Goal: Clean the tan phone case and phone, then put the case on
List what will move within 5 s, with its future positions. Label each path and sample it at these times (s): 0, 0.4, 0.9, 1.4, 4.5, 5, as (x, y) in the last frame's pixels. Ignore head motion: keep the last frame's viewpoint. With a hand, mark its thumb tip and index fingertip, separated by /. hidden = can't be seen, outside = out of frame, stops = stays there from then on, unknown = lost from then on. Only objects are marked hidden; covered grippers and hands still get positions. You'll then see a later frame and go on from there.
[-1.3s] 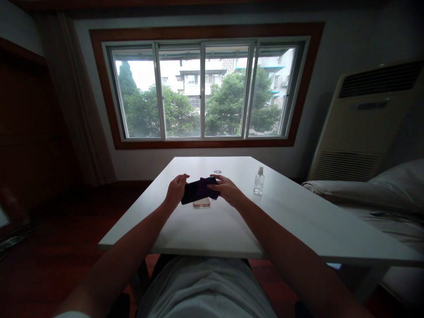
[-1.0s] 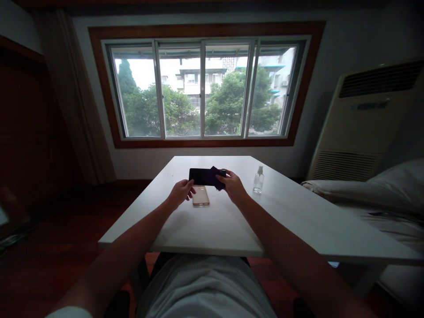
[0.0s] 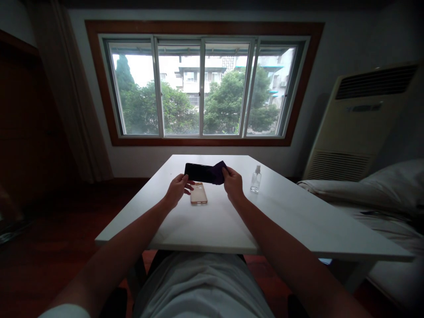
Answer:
cream smartphone with black screen: (203, 173) (205, 182) (205, 189) (201, 195) (215, 181) (218, 179)
purple cleaning cloth: (218, 173) (234, 172) (205, 184) (207, 191) (222, 175) (224, 172)
right hand: (223, 168)/(220, 167) (233, 169)/(234, 166) (206, 183)/(203, 185) (203, 196)/(201, 194) (218, 174)/(219, 177) (219, 170)/(220, 173)

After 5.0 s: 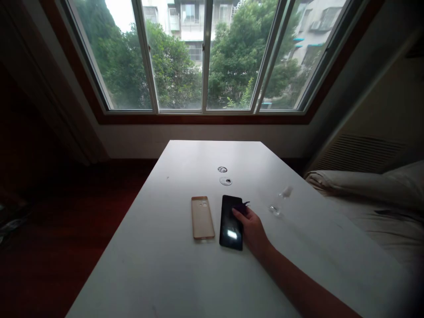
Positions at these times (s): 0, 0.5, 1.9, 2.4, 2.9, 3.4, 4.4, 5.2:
cream smartphone with black screen: (232, 222) (227, 224) (205, 209) (212, 211) (216, 213) (213, 208) (232, 217) (233, 229)
purple cleaning cloth: (241, 209) (238, 212) (206, 211) (214, 204) (220, 206) (216, 204) (251, 192) (233, 198)
right hand: (235, 210)/(234, 206) (231, 212)/(231, 209) (206, 231)/(205, 208) (209, 239)/(215, 202) (216, 235)/(216, 203) (217, 232)/(215, 200) (251, 196)/(247, 190) (234, 206)/(230, 189)

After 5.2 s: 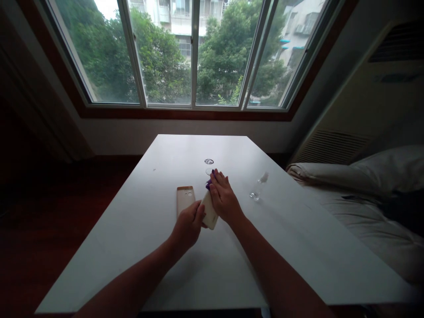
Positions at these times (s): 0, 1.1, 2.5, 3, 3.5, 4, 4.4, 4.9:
cream smartphone with black screen: (210, 206) (205, 190) (203, 192) (206, 191) (206, 194) (203, 192) (207, 193) (202, 194)
purple cleaning cloth: (211, 180) (214, 184) (207, 194) (207, 195) (220, 185) (202, 198) (224, 183) (214, 186)
left hand: (206, 206)/(209, 211) (199, 199)/(200, 196) (193, 211)/(199, 187) (199, 211)/(200, 185) (199, 212)/(200, 186) (196, 211)/(192, 183) (202, 213)/(196, 185) (199, 213)/(194, 185)
right hand: (212, 187)/(209, 172) (209, 187)/(210, 180) (202, 195)/(201, 189) (199, 197)/(199, 194) (214, 183)/(213, 181) (194, 202)/(194, 196) (217, 181)/(218, 180) (207, 188)/(207, 186)

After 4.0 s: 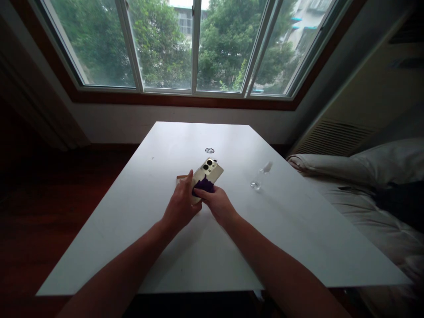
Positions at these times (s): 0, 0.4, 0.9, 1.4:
purple cleaning cloth: (203, 186) (227, 171) (216, 174) (215, 176)
right hand: (195, 191)/(195, 184) (220, 169)/(221, 168) (209, 176)/(209, 174) (209, 178)/(208, 176)

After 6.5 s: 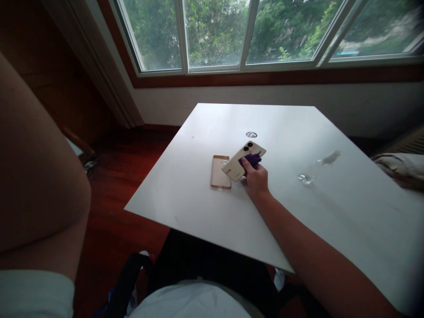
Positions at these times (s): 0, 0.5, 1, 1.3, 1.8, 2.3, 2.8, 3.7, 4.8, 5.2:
cream smartphone with black screen: (243, 162) (246, 160) (249, 157) (247, 157) (243, 162) (237, 165) (240, 166) (241, 163) (212, 161) (211, 159)
purple cleaning cloth: (250, 162) (254, 159) (258, 159) (253, 159) (259, 159) (250, 161) (251, 160) (249, 161) (216, 160) (220, 157)
right hand: (245, 158)/(245, 160) (247, 158)/(246, 160) (251, 156)/(248, 157) (245, 160)/(244, 158) (252, 154)/(247, 157) (241, 164)/(242, 158) (243, 160)/(243, 163) (239, 163)/(242, 157) (208, 163)/(212, 158) (212, 159)/(216, 157)

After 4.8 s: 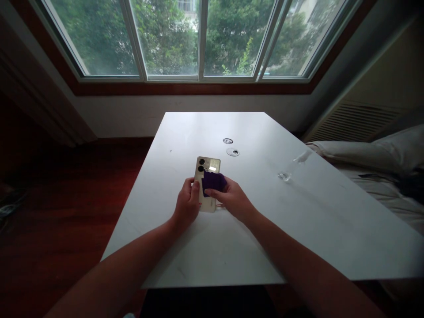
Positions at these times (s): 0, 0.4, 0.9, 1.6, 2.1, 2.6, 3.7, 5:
cream smartphone with black screen: (207, 184) (206, 182) (211, 185) (214, 187) (213, 191) (204, 185) (201, 182) (199, 182)
purple cleaning cloth: (213, 183) (218, 179) (221, 179) (229, 171) (229, 171) (213, 185) (210, 189) (209, 182)
left hand: (197, 181)/(200, 183) (197, 180)/(200, 181) (204, 183)/(204, 183) (209, 187)/(205, 192) (208, 188)/(204, 199) (197, 179)/(200, 187) (192, 179)/(197, 185) (191, 178)/(196, 184)
right hand: (207, 190)/(207, 180) (211, 184)/(210, 179) (215, 181)/(214, 182) (223, 174)/(220, 173) (222, 173)/(220, 171) (206, 190)/(207, 185) (205, 200)/(202, 191) (211, 184)/(215, 174)

